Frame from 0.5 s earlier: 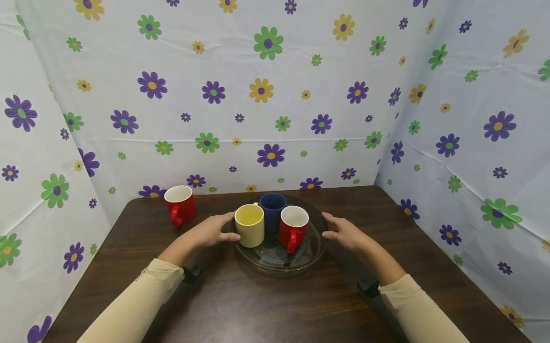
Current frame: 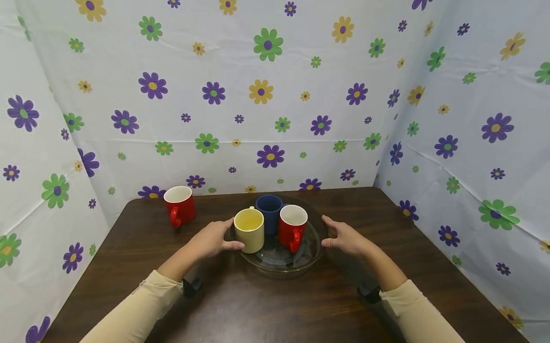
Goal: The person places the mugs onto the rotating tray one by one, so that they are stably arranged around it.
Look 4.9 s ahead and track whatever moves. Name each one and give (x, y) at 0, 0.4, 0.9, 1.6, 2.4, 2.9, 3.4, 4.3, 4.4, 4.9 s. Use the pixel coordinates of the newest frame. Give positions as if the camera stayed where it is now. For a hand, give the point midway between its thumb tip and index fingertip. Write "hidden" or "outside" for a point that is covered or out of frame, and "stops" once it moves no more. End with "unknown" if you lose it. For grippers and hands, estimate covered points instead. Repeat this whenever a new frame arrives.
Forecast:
red mug with white inside: (180, 205) (180, 205) (180, 204) (181, 204) (186, 200) (200, 197) (206, 194) (232, 196) (237, 198) (255, 205)
left hand: (238, 233) (228, 229) (172, 214) (179, 218) (179, 214) (185, 214) (186, 209) (208, 213) (211, 214) (231, 220)

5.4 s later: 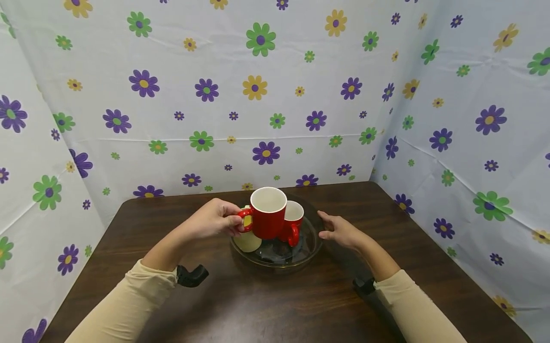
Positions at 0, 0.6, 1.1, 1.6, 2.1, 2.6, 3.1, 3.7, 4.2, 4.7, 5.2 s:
red mug with white inside: (268, 212) (278, 225) (280, 232) (279, 235) (279, 239) stops
left hand: (243, 226) (254, 239) (257, 244) (257, 245) (258, 248) (257, 248) (252, 249) (252, 248) (240, 231) (243, 229) (244, 228)
right hand: (319, 224) (319, 224) (319, 223) (319, 223) (318, 223) (318, 224) (319, 224) (319, 224) (313, 224) (296, 230) (295, 228)

